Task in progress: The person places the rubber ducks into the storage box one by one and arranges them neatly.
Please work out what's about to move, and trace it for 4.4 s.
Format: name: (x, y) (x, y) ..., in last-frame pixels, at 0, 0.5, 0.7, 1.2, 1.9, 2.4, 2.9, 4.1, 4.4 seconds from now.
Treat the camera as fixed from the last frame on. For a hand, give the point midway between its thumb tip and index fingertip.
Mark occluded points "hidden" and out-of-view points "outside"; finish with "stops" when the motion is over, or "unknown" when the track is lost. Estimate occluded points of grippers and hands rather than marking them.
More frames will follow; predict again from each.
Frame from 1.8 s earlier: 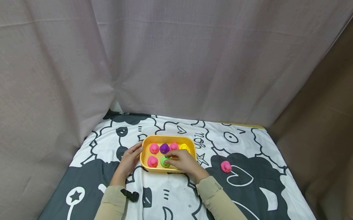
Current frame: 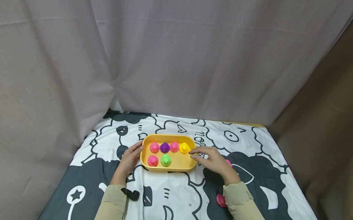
pink rubber duck: (221, 199) (221, 199) (221, 199) (223, 200) (222, 199) (215, 180) (210, 169) (199, 155) (190, 152)
right hand: (196, 155) (215, 170) (221, 178) (225, 193) (226, 196) (221, 177) (215, 166) (204, 152) (196, 150)

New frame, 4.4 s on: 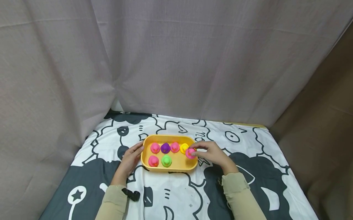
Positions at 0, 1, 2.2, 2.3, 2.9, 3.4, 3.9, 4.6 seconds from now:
pink rubber duck: (191, 153) (178, 159) stops
right hand: (196, 151) (183, 157) (182, 157) (182, 155) (198, 151) (221, 156) (230, 163) (233, 164)

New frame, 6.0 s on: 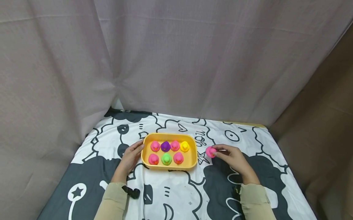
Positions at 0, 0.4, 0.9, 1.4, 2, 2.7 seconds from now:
pink rubber duck: (211, 152) (196, 149) (187, 155) (187, 157) stops
right hand: (217, 150) (202, 147) (191, 155) (191, 156) stops

